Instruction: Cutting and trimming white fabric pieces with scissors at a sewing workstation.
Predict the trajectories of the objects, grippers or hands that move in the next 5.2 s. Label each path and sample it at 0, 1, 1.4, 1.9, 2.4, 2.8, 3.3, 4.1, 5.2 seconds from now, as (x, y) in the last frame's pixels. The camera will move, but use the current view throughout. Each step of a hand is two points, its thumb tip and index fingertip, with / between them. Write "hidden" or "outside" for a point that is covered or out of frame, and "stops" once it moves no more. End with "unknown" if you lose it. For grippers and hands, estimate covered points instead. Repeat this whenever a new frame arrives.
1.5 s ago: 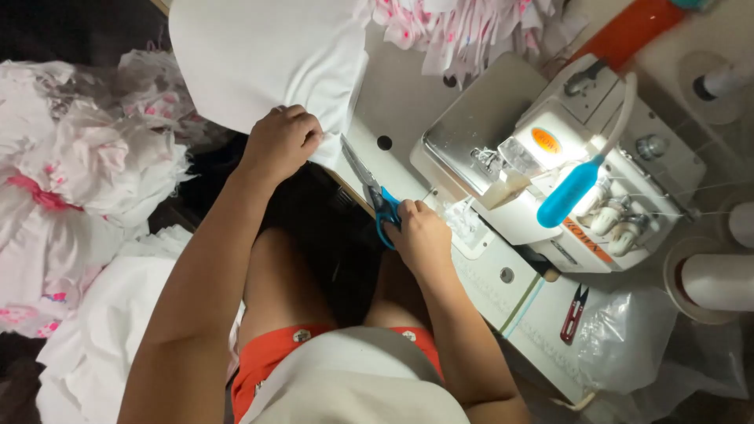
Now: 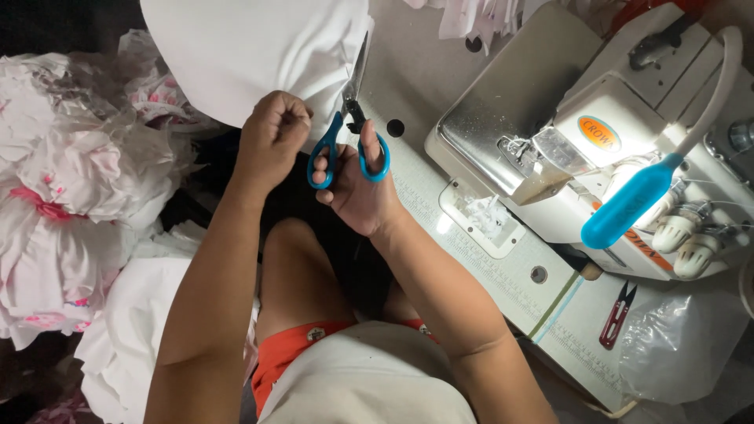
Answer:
blue-handled scissors: (351, 114) (371, 129) (364, 189) (361, 194) (364, 184) (369, 167) (366, 56) (398, 167) (342, 207)
bunch of white fabric pieces: (262, 49) (260, 52) (263, 63) (265, 65) (265, 65) (264, 61) (254, 56) (262, 63) (264, 68)
left hand: (303, 121)/(302, 125) (303, 113)/(304, 113) (327, 124)/(311, 121) (329, 131)/(307, 127) (325, 130)/(311, 127) (327, 129)/(311, 130) (321, 128)/(308, 131) (321, 141)/(318, 143) (314, 129)/(315, 130)
right hand: (369, 119)/(325, 155) (405, 138)/(356, 169) (403, 204)/(352, 235) (396, 208)/(356, 244) (397, 197)/(353, 230) (403, 181)/(355, 213) (391, 56)/(345, 102) (408, 192)/(381, 213) (367, 229)/(330, 254)

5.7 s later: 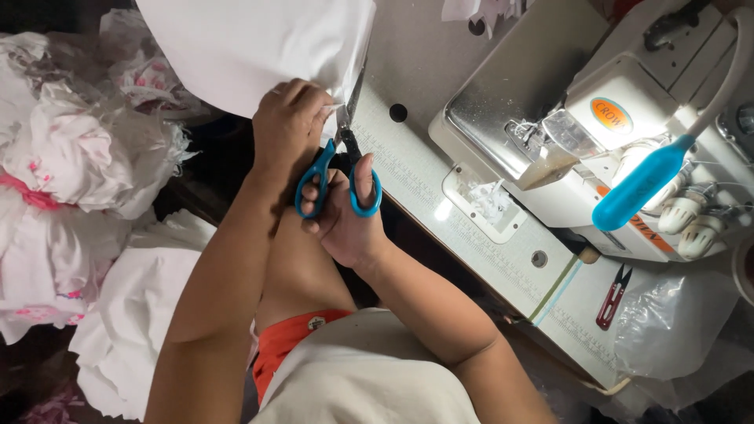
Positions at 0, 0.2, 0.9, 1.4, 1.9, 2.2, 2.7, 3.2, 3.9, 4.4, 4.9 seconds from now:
blue-handled scissors: (344, 135) (360, 117) (365, 183) (369, 187) (362, 191) (356, 156) (365, 160) (361, 145) (379, 24) (414, 130) (371, 203)
left hand: (325, 99)/(325, 107) (326, 104)/(324, 112) (325, 112)/(308, 114) (319, 117)/(301, 116) (315, 123)/(308, 118) (320, 124)/(305, 123) (299, 103)/(298, 114) (290, 98)/(306, 110) (296, 92)/(287, 89) (309, 129)/(308, 130) (305, 129)/(308, 130)
right hand: (371, 156)/(321, 187) (394, 125)/(336, 155) (408, 197)/(357, 231) (408, 205)/(366, 240) (402, 209)/(360, 242) (391, 169)/(351, 206) (399, 178)/(359, 210) (392, 159)/(355, 192) (403, 12)/(363, 53) (428, 152)/(393, 179) (387, 235)/(361, 255)

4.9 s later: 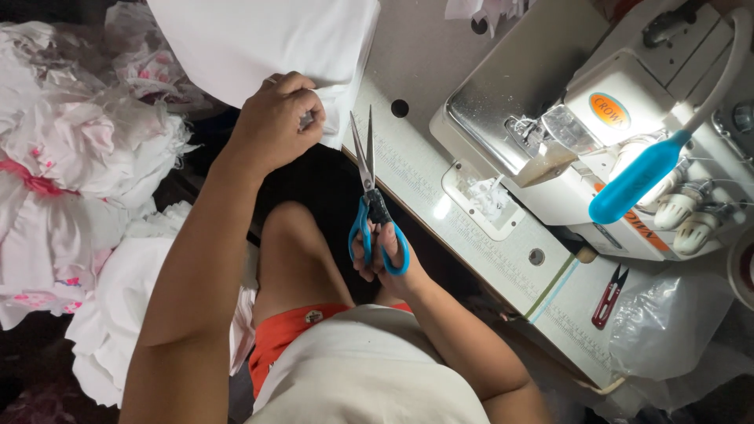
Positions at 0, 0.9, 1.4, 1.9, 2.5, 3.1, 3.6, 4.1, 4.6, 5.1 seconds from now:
blue-handled scissors: (372, 194) (334, 182) (339, 135) (349, 70) (363, 15) (392, 114) (348, 148) (356, 119) (376, 32) (421, 84)
left hand: (309, 121)/(312, 122) (307, 120)/(313, 119) (333, 107)/(323, 116) (311, 99)/(306, 103) (313, 102)/(304, 106) (317, 122)/(316, 104) (302, 96)/(298, 97) (312, 113)/(312, 93) (292, 108)/(303, 91) (325, 111)/(314, 110)
right hand: (387, 225)/(361, 246) (351, 203)/(313, 225) (363, 150)/(318, 172) (378, 74)/(330, 112) (386, 2)/(345, 52) (390, 142)/(372, 159) (374, 166)/(339, 196) (384, 128)/(338, 162) (403, 26)/(345, 62) (434, 101)/(387, 126)

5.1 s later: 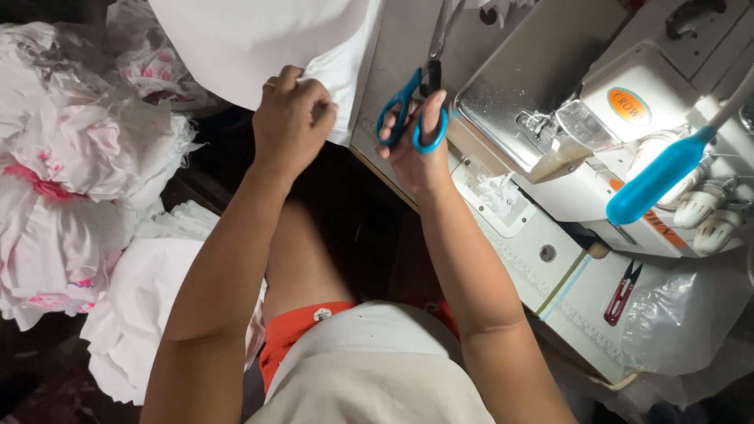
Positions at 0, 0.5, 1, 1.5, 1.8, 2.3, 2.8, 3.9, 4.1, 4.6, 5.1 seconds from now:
blue-handled scissors: (429, 75) (394, 182) (374, 210) (354, 183) (352, 127) (360, 113) (353, 97) (384, 145) (370, 158) (367, 152) (370, 59)
left hand: (330, 105)/(319, 104) (321, 122)/(329, 116) (311, 113)/(313, 111) (321, 116)/(320, 115) (300, 102)/(301, 104) (303, 119)/(328, 101) (322, 66)/(329, 40) (330, 95)/(310, 86) (329, 94)/(307, 91) (331, 100)/(312, 97) (302, 111)/(312, 99)
right hand: (443, 93)/(394, 119) (408, 203)/(391, 230) (393, 237)/(364, 256) (372, 203)/(343, 234) (371, 140)/(326, 167) (393, 123)/(333, 155) (393, 110)/(327, 148) (425, 168)/(371, 198) (411, 178)/(364, 212) (405, 169)/(359, 203) (402, 64)/(350, 108)

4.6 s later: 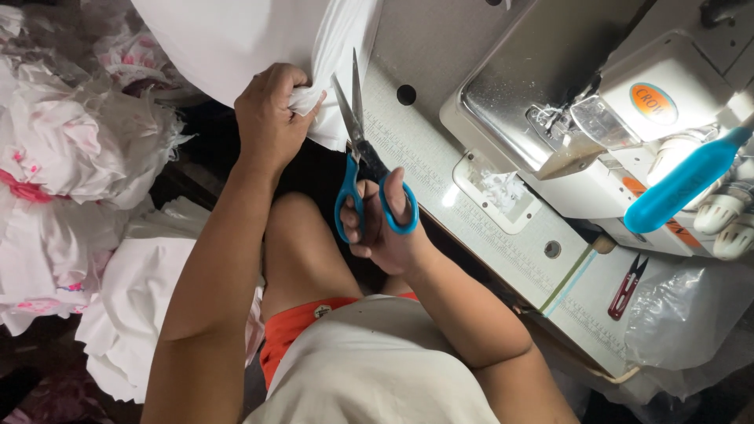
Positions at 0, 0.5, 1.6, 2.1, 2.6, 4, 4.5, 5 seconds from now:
blue-handled scissors: (363, 151) (364, 49) (398, 161) (351, 213) (334, 162) (357, 16) (403, 68) (377, 213)
bunch of white fabric pieces: (257, 33) (243, 29) (256, 31) (255, 35) (252, 31) (237, 30) (242, 30) (250, 31)
left hand: (323, 91)/(302, 88) (292, 103)/(302, 90) (316, 137)/(311, 106) (317, 112)/(305, 110) (321, 125)/(315, 109) (317, 88)/(310, 90) (304, 99)/(322, 107) (315, 110)/(314, 108)
right hand: (404, 169)/(355, 204) (400, 54)/(343, 102) (408, 189)/(379, 213) (369, 237)/(340, 268) (356, 182)/(304, 211) outside/(348, 57) (395, 91)/(387, 117) (392, 240)/(372, 264)

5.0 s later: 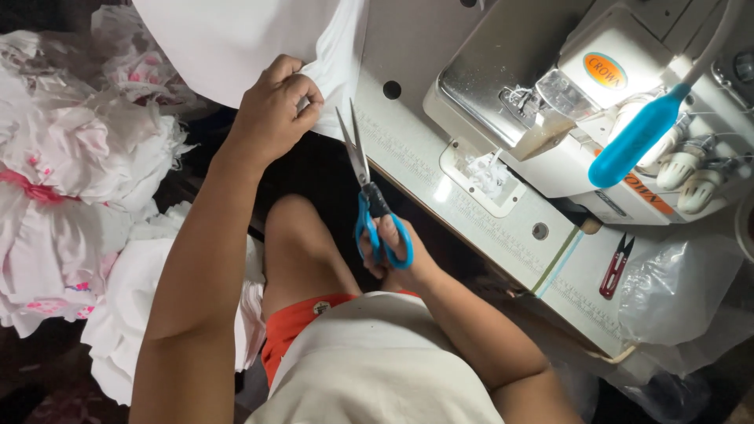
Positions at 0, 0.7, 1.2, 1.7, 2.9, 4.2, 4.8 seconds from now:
blue-handled scissors: (370, 194) (352, 186) (371, 205) (355, 198) (361, 9) (408, 81) (395, 101)
bunch of white fabric pieces: (250, 33) (250, 32) (251, 38) (252, 38) (237, 33) (85, 246) (71, 330)
left hand: (310, 105)/(309, 103) (313, 113)/(313, 100) (316, 115)/(312, 109) (310, 108)/(309, 108) (318, 105)/(302, 110) (58, 393)/(99, 360) outside
right hand: (385, 217)/(368, 245) (366, 205)/(347, 239) (387, 226)/(369, 255) (366, 218)/(353, 251) outside/(357, 40) (393, 111)/(403, 120) (383, 127)/(398, 136)

